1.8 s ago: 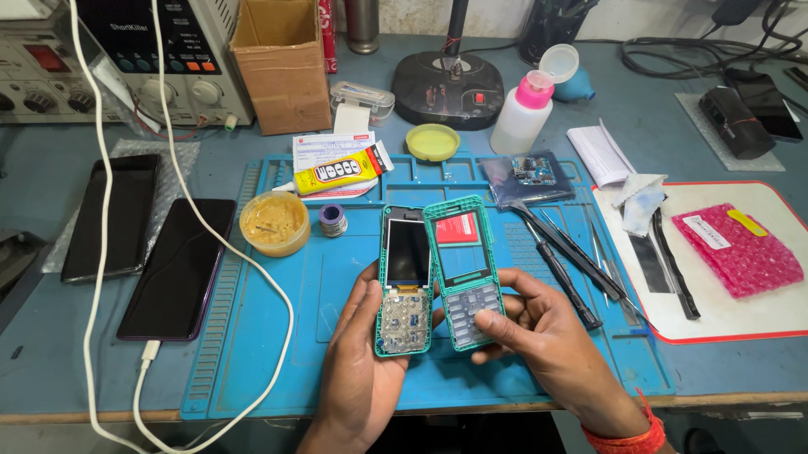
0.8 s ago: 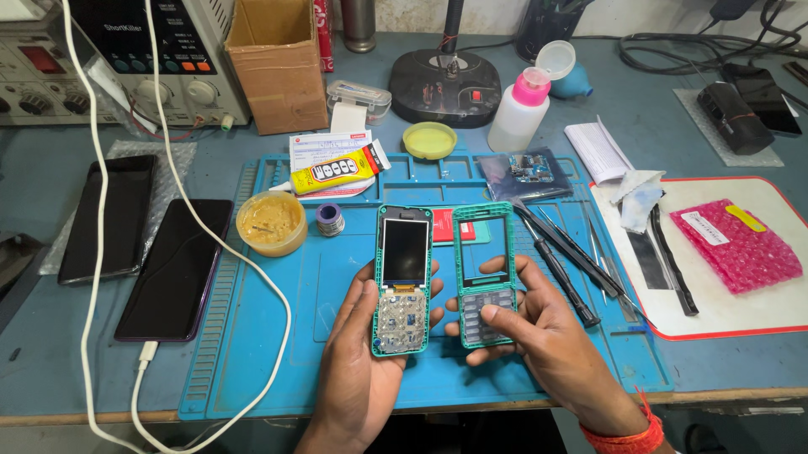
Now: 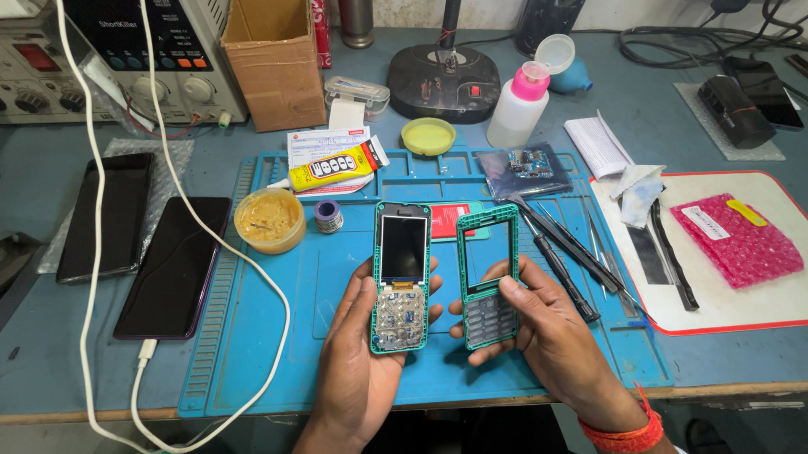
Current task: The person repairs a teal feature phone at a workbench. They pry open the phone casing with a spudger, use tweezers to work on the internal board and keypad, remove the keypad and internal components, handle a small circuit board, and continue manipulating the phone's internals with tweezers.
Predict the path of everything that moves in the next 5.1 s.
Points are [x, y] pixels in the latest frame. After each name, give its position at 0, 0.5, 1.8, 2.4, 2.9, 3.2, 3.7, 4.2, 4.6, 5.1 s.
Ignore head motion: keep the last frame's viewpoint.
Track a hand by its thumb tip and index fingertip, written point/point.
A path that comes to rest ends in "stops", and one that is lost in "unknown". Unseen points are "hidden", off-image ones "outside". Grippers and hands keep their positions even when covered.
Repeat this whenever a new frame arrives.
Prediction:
teal phone body with screen and circuit board: [401, 277] [393, 281] [345, 282] [364, 293] [341, 301] [336, 300] [334, 300] [335, 301] stops
teal front cover with keypad: [490, 277] [494, 270] [425, 222] [361, 192] stops
black tweezers and spudger: [572, 248] [572, 248] [572, 248] [572, 248] [572, 248] [572, 248] [546, 237] [620, 232] [610, 217] [610, 217]
silver tweezers: [602, 262] [602, 262] [602, 262] [602, 262] [602, 262] [602, 262] [602, 262] [602, 262] [591, 251] [629, 199]
left hand: [363, 279]/[399, 252] [353, 283]/[387, 253] [302, 287]/[335, 251] [317, 284]/[365, 254] [287, 273]/[349, 252] [282, 272]/[344, 251] [276, 273]/[341, 250] [278, 273]/[343, 250] [279, 273]/[344, 250] [287, 276]/[345, 249]
right hand: [510, 280]/[486, 279] [505, 292]/[488, 262] [464, 215]/[482, 178] [453, 301]/[455, 274] [548, 254]/[554, 239] [576, 233]/[581, 221] [554, 251]/[577, 248] [615, 238]/[630, 248] [580, 239]/[599, 238] [631, 192]/[632, 180]

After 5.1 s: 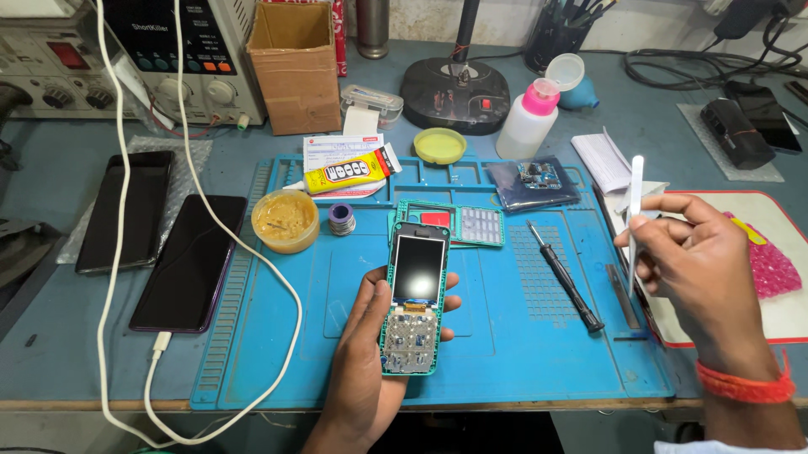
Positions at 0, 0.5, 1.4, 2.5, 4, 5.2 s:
teal phone body with screen and circuit board: [414, 300] [418, 302] [419, 307] [438, 306] [444, 319] [438, 310]
silver tweezers: [634, 227] [571, 292] [580, 277] [604, 267] [571, 250] [610, 219]
left hand: [378, 279]/[415, 259] [379, 278]/[423, 262] [379, 278]/[423, 266] [409, 289]/[430, 277] [420, 290]/[434, 291] [405, 280]/[438, 279]
right hand: [635, 221]/[637, 211] [557, 283]/[546, 275] [571, 280]/[571, 262] [593, 270]/[611, 258] [550, 260]/[561, 243] [615, 222]/[611, 201]

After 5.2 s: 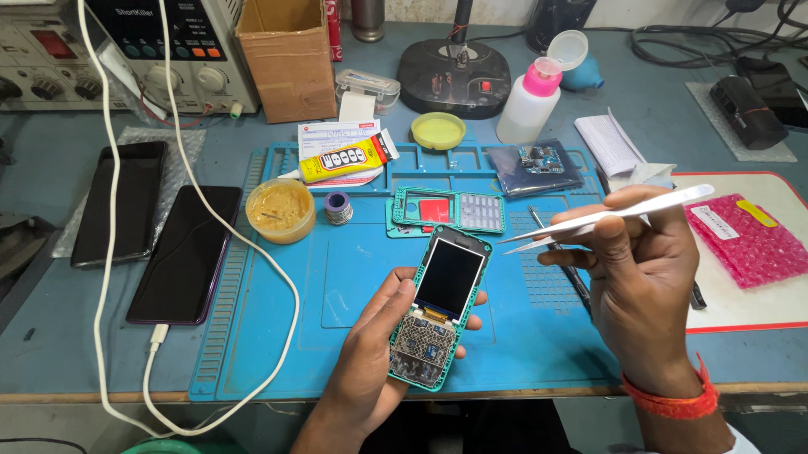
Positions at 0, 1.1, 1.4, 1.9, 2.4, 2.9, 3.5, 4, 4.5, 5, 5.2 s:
teal phone body with screen and circuit board: [439, 308] [429, 302] [419, 298] [418, 293] [412, 290] [410, 289] [399, 287] [398, 286] [407, 289] [403, 278] [399, 278]
silver tweezers: [609, 217] [572, 263] [568, 277] [566, 299] [544, 334] [532, 323] [527, 339] [518, 325] [528, 353] [532, 370] [537, 374]
left hand: [407, 278]/[439, 276] [402, 281]/[430, 272] [385, 270]/[428, 259] [379, 268]/[425, 254] [371, 267]/[430, 254] [362, 270]/[430, 270] [353, 266]/[420, 261] [354, 266]/[419, 263] [366, 277]/[420, 260] [378, 289]/[391, 247] [384, 296]/[385, 251]
right hand: [613, 220]/[610, 199] [577, 268]/[551, 264] [551, 283]/[550, 265] [524, 307]/[516, 294] [503, 339]/[499, 322] [499, 329]/[492, 315] [490, 337]/[489, 323] [487, 328]/[483, 314] [496, 348]/[497, 332] [504, 358]/[498, 338] [506, 361]/[500, 339]

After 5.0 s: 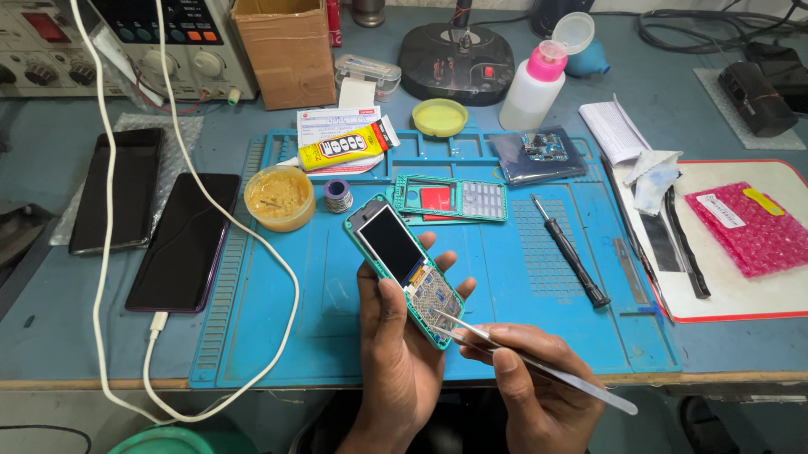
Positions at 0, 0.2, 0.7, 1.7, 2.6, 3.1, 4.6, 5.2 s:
teal phone body with screen and circuit board: [405, 271] [401, 271] [391, 276] [388, 279] [386, 279] [390, 285] [405, 286] [413, 290]
silver tweezers: [533, 361] [537, 366] [532, 384] [498, 382] [550, 372] [544, 383] [581, 361] [578, 371]
left hand: [381, 282]/[394, 240] [387, 289]/[388, 244] [407, 299]/[352, 249] [405, 301]/[367, 251] [337, 277]/[391, 242] [337, 278]/[394, 246] [345, 271]/[431, 258] [359, 276]/[447, 269]
right hand: [505, 350]/[499, 330] [507, 352]/[502, 331] [499, 361]/[497, 348] [470, 369]/[480, 360] [507, 359]/[519, 352] [501, 368]/[511, 363] [544, 349]/[553, 341] [533, 355]/[543, 347]

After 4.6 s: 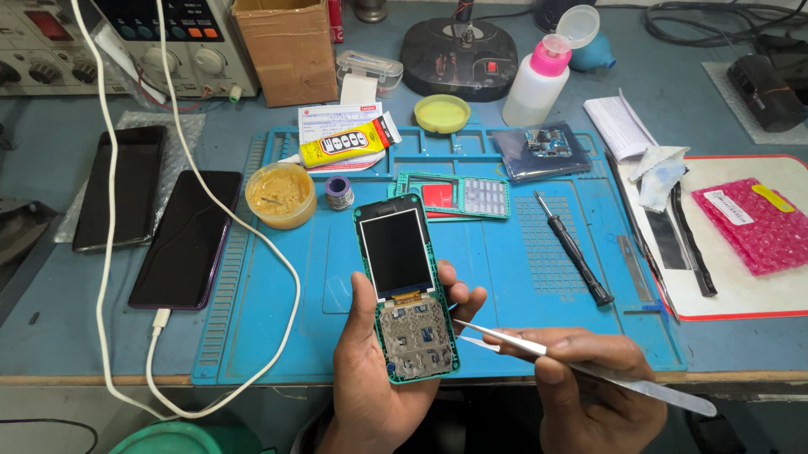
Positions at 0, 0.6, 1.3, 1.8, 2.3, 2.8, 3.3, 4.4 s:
teal phone body with screen and circuit board: [407, 290] [415, 294] [420, 289] [418, 290] [420, 288] [415, 286] [420, 285] [472, 289]
silver tweezers: [583, 367] [580, 377] [583, 352] [568, 333] [561, 319] [573, 343] [569, 341] [615, 318]
left hand: [347, 275]/[433, 262] [360, 280]/[449, 272] [366, 270]/[452, 269] [367, 269]/[442, 264] [370, 272]/[447, 268] [362, 270]/[434, 255] [369, 268]/[439, 255] [495, 328]/[463, 255]
right hand: [546, 355]/[556, 346] [536, 360]/[546, 352] [537, 341]/[546, 333] [530, 328]/[536, 320] [537, 313]/[534, 308] [541, 335]/[545, 327] [529, 335]/[534, 330] [631, 320]/[582, 300]

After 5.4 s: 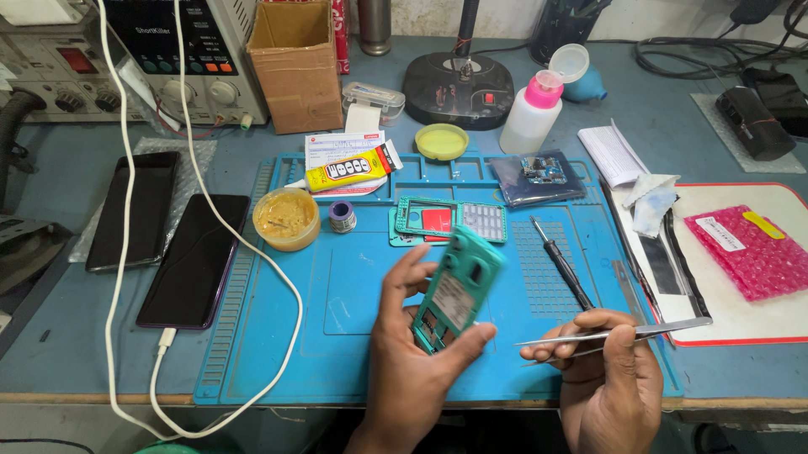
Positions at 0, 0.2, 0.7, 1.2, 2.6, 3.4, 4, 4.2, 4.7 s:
teal phone body with screen and circuit board: [454, 296] [414, 294] [428, 303] [431, 311] [387, 308] [383, 315] [385, 302] [386, 290] [468, 276]
silver tweezers: [615, 334] [613, 334] [521, 359] [565, 329] [549, 410] [513, 421] [541, 409] [599, 380] [566, 329]
left hand: [490, 331]/[428, 249] [429, 286]/[392, 237] [408, 281]/[421, 256] [394, 281]/[445, 270] [356, 275]/[384, 244] [342, 286]/[374, 259] [341, 278]/[378, 244] [332, 268]/[385, 226] [448, 278]/[432, 233]
right hand: [636, 333]/[580, 323] [633, 332]/[579, 323] [524, 352]/[483, 334] [551, 324]/[520, 312] [525, 392]/[512, 376] [499, 417]/[502, 399] [524, 402]/[519, 378] [612, 376]/[570, 357] [513, 337]/[510, 316]

